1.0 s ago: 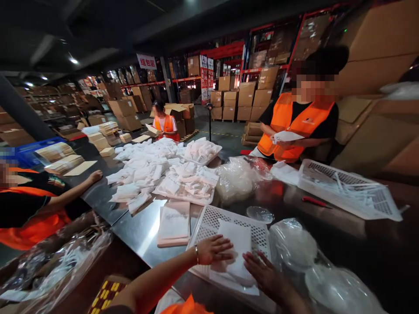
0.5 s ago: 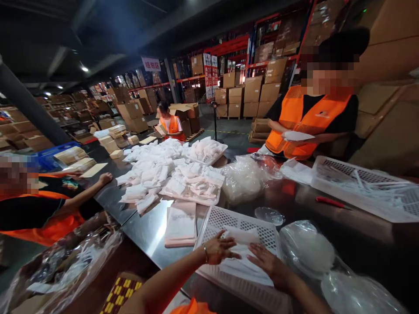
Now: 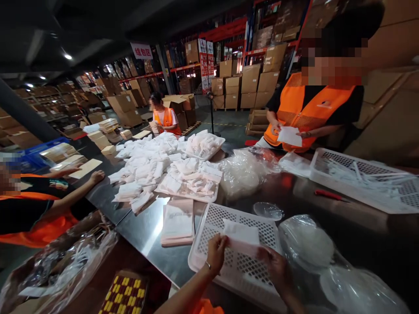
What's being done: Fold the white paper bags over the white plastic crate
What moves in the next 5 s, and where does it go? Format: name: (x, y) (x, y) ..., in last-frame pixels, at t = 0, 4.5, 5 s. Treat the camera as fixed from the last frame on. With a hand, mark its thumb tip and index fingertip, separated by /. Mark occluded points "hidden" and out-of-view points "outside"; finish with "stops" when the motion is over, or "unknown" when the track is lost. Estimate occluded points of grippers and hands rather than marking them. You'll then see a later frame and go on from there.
white paper bag: (242, 235) hidden (226, 202)
left hand: (225, 235)/(227, 246) (178, 201)/(181, 201) (174, 204)/(178, 203)

